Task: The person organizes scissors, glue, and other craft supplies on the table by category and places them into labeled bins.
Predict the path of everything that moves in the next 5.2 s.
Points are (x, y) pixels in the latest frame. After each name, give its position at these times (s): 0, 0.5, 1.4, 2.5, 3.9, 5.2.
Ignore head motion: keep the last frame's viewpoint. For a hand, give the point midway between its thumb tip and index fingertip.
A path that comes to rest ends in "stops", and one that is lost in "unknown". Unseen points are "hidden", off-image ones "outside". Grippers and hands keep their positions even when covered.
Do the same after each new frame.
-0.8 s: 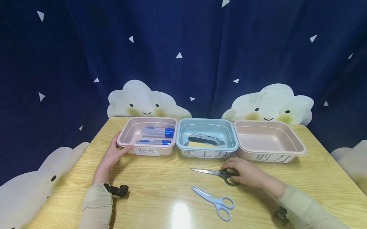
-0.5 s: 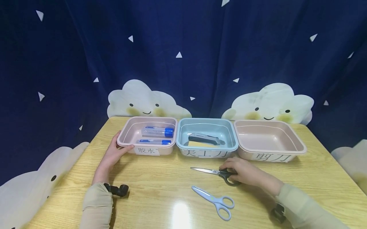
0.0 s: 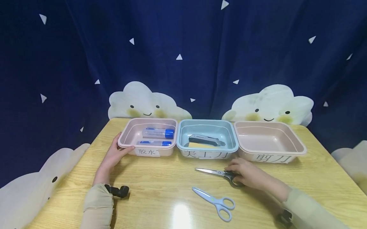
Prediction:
black-handled scissors: (223, 174) (239, 173) (259, 146) (268, 136) (262, 145) (262, 145)
right hand: (230, 174) (247, 173) (269, 149) (277, 137) (269, 140) (231, 180)

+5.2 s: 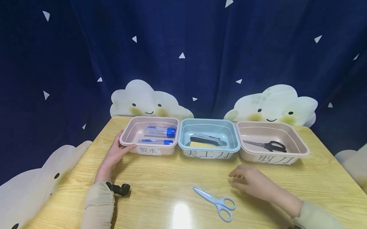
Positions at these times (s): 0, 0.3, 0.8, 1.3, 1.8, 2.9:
light blue scissors: (216, 201) (216, 201) (217, 201) (216, 199) (220, 197) (260, 144)
right hand: (232, 180) (222, 191) (219, 202) (223, 200) (228, 196) (266, 146)

